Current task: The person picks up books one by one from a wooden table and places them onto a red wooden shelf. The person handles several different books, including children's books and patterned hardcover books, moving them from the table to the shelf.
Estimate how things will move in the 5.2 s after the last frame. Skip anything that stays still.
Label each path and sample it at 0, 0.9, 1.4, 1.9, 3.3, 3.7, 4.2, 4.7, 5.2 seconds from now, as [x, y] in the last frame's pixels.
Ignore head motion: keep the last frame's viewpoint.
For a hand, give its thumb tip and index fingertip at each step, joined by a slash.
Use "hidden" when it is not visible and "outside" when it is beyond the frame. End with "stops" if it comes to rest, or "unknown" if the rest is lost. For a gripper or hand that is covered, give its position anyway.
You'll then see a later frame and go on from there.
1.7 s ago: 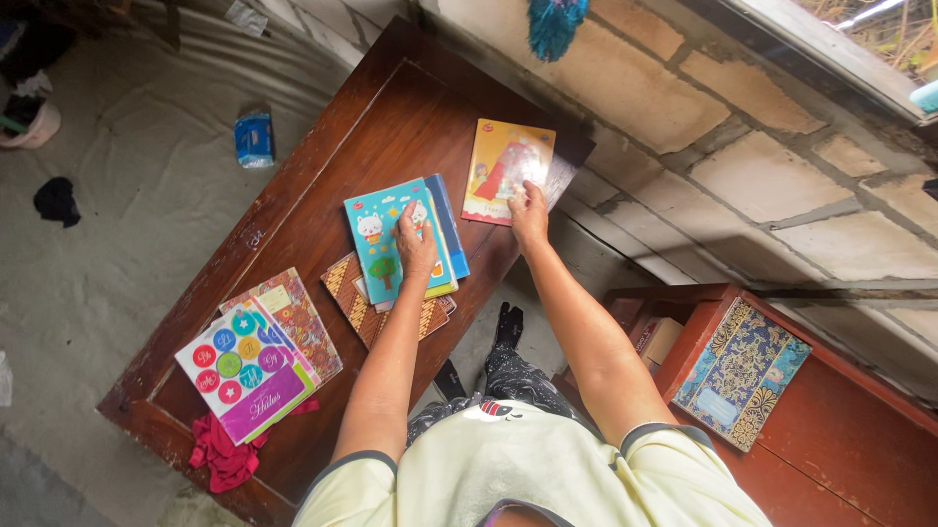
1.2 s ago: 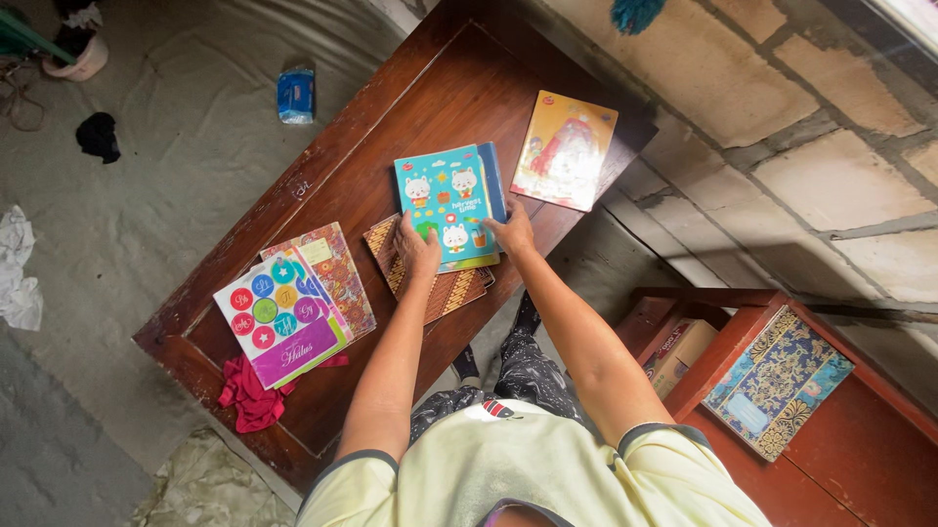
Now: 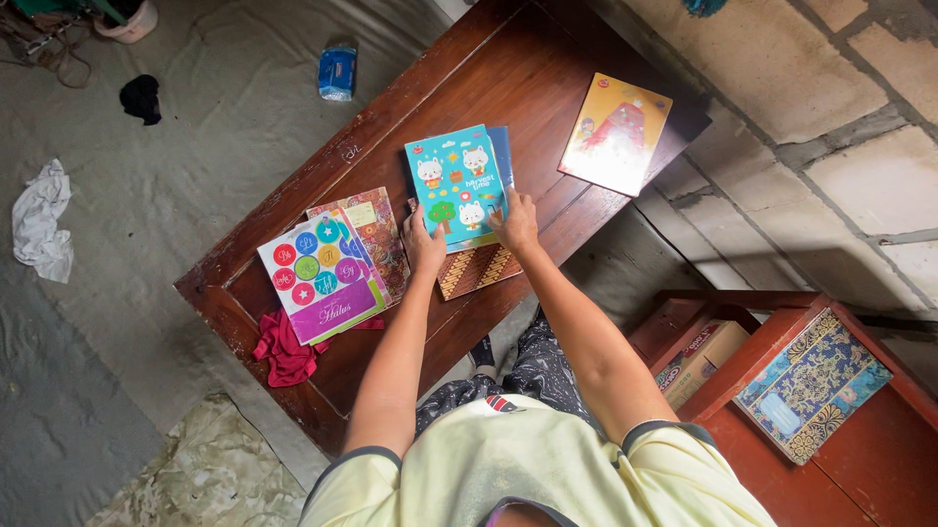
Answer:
teal cat notebook: [456, 184] [505, 147] [466, 177] [475, 172] [606, 133] [608, 130] [601, 145] [595, 117] [604, 112]
yellow cartoon notebook: [616, 133] [616, 133] [616, 133] [616, 133] [616, 133] [616, 133] [616, 133] [608, 76] [599, 98]
pink rabbit notebook: hidden [455, 186] [460, 188] [472, 221] [446, 183] stops
left hand: [441, 225]/[419, 203] [441, 224]/[429, 201] [444, 214]/[422, 193] [433, 198]/[430, 183] [578, 150]/[557, 116] [589, 146]/[568, 110] [568, 154]/[561, 136] [558, 131]/[558, 117] [565, 109]/[560, 103]
right hand: [489, 220]/[504, 188] [533, 187]/[540, 172] [509, 217]/[512, 203] [519, 187]/[519, 178] [638, 158]/[660, 138] [625, 147]/[661, 125] [621, 153]/[656, 136] [635, 126]/[643, 114] [647, 111]/[642, 103]

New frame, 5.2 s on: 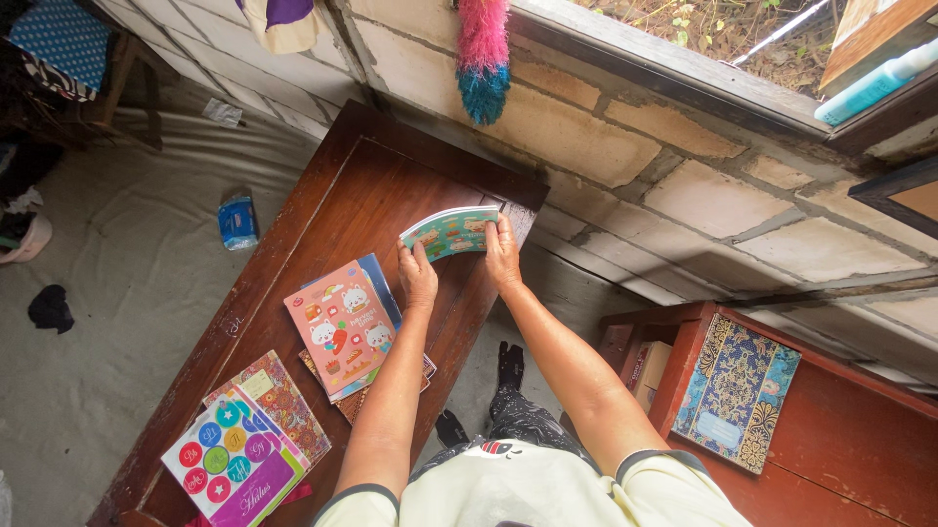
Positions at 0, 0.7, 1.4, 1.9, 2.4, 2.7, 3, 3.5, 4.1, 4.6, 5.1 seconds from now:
teal cat notebook: [453, 233] [459, 270] [455, 267] [455, 264] [454, 263] [458, 271] [456, 272] [451, 263] [432, 259] [449, 285] [494, 296]
left hand: [417, 241]/[413, 235] [435, 264]/[415, 240] [439, 269]/[422, 245] [441, 256]/[424, 229] [435, 253]/[417, 230] [438, 279]/[418, 254] [434, 275]/[412, 249] [415, 257]/[412, 251] [404, 274]/[403, 274] [413, 289]/[405, 276] [462, 319]/[444, 288]
right hand: [488, 222]/[482, 215] [485, 258]/[494, 229] [458, 234]/[469, 207] [461, 239]/[473, 211] [461, 238]/[473, 211] [468, 247]/[482, 218] [480, 250]/[497, 228] [478, 237]/[488, 227] [472, 258]/[471, 251] [489, 297]/[498, 278] [533, 319]/[542, 302]

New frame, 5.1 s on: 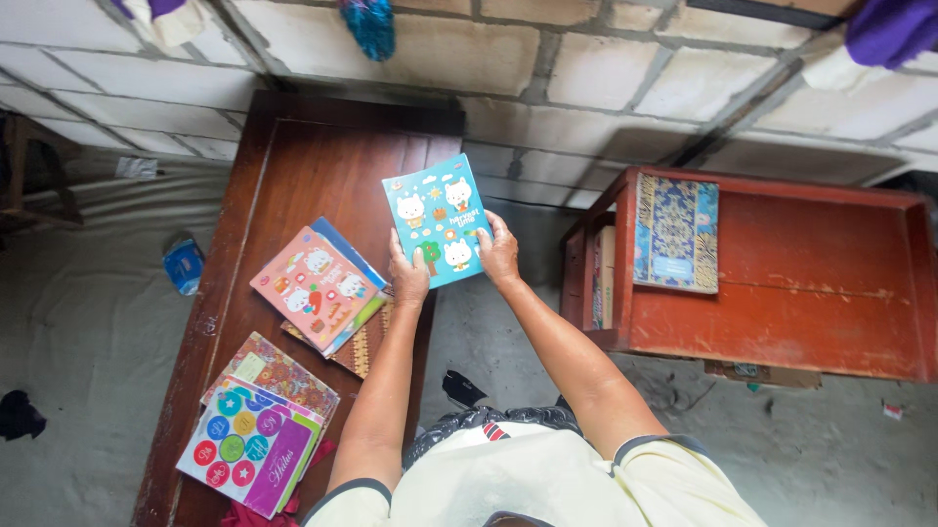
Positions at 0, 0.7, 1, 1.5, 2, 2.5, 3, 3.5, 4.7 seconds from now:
teal cat notebook: [438, 221] [573, 244] [624, 263] [668, 267] [698, 252] [746, 251] [811, 253] [819, 252] [848, 214]
left hand: [417, 252]/[391, 230] [551, 275]/[533, 246] [610, 295]/[593, 266] [654, 295]/[641, 265] [684, 271]/[679, 240] [733, 266]/[729, 234] [809, 275]/[802, 243] [822, 277]/[801, 248] [842, 231]/[836, 193]
right hand: [480, 229]/[484, 212] [619, 271]/[627, 254] [677, 294]/[686, 277] [720, 301]/[732, 286] [746, 289]/[757, 276] [795, 290]/[812, 279] [868, 291]/[883, 278] [885, 284]/[897, 272] [903, 250]/[914, 238]

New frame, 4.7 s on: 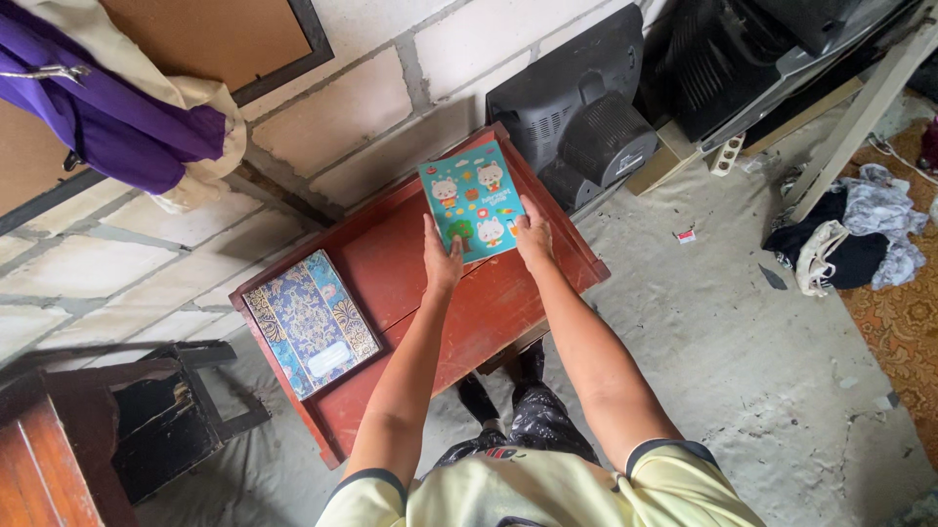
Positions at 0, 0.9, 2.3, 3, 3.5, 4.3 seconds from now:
teal cat notebook: [475, 202] [486, 207] [496, 238] stops
left hand: [456, 239]/[424, 215] [451, 261]/[424, 242] [435, 467]/[404, 456] outside outside outside
right hand: [519, 216]/[524, 197] [497, 245]/[508, 224] [465, 427]/[458, 406] outside outside outside

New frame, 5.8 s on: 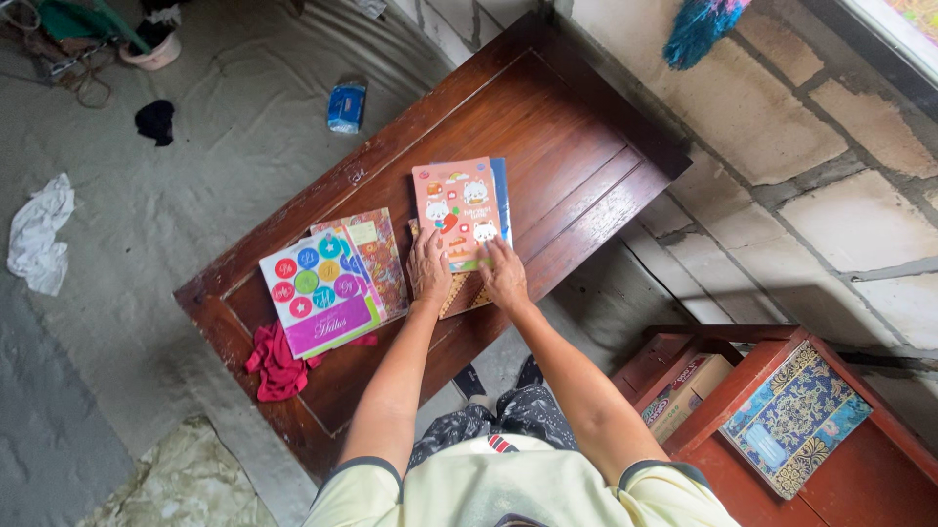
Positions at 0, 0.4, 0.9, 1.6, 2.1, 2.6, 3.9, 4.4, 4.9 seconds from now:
pink rabbit notebook: [457, 209] [454, 211] [454, 209] [454, 209] [453, 213] [463, 216] [550, 166] [562, 166] [562, 166]
green frog notebook: [465, 266] [465, 266] [465, 266] [465, 266] hidden hidden [457, 216] [462, 208] [462, 208]
left hand: [444, 253]/[434, 228] [448, 256]/[435, 227] [451, 245]/[435, 212] [441, 182]/[427, 159] [453, 242]/[436, 213] [464, 253]/[448, 223] [456, 236]/[448, 214] [447, 246]/[436, 215] [447, 244]/[436, 214]
right hand: [482, 264]/[489, 239] [470, 247]/[482, 217] [464, 189]/[479, 163] [468, 179]/[479, 155] [474, 224]/[486, 199] [494, 251]/[505, 226] [559, 203]/[587, 193] [472, 248]/[484, 220] [467, 193]/[485, 170]

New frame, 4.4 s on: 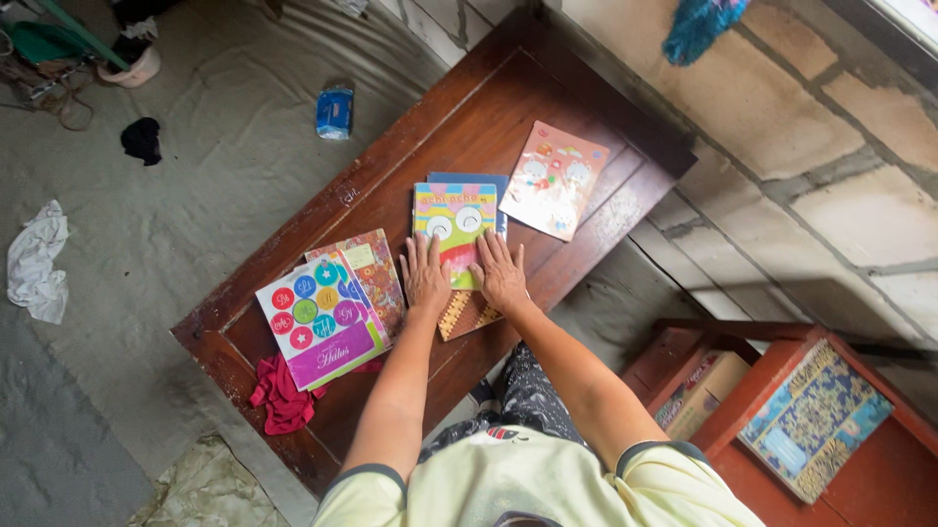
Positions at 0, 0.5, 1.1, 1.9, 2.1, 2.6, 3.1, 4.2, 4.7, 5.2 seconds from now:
green frog notebook: [454, 234] [454, 234] [454, 234] [454, 234] [454, 234] [454, 234] [473, 275] [469, 226] [468, 232] [469, 244]
left hand: [447, 264]/[433, 234] [446, 262]/[433, 232] [453, 267]/[434, 242] [446, 204]/[435, 179] [446, 209]/[436, 183] [456, 256]/[429, 232] [450, 278]/[426, 247] [440, 233]/[434, 234] [439, 237]/[426, 221] [458, 263]/[448, 232]
right hand: [472, 266]/[483, 236] [464, 208]/[481, 182] [472, 245]/[480, 216] [476, 224]/[485, 197] [469, 207]/[481, 181] [474, 233]/[490, 205] [491, 262]/[516, 231] [505, 223]/[512, 207] [507, 223]/[519, 203] [490, 252]/[503, 224]

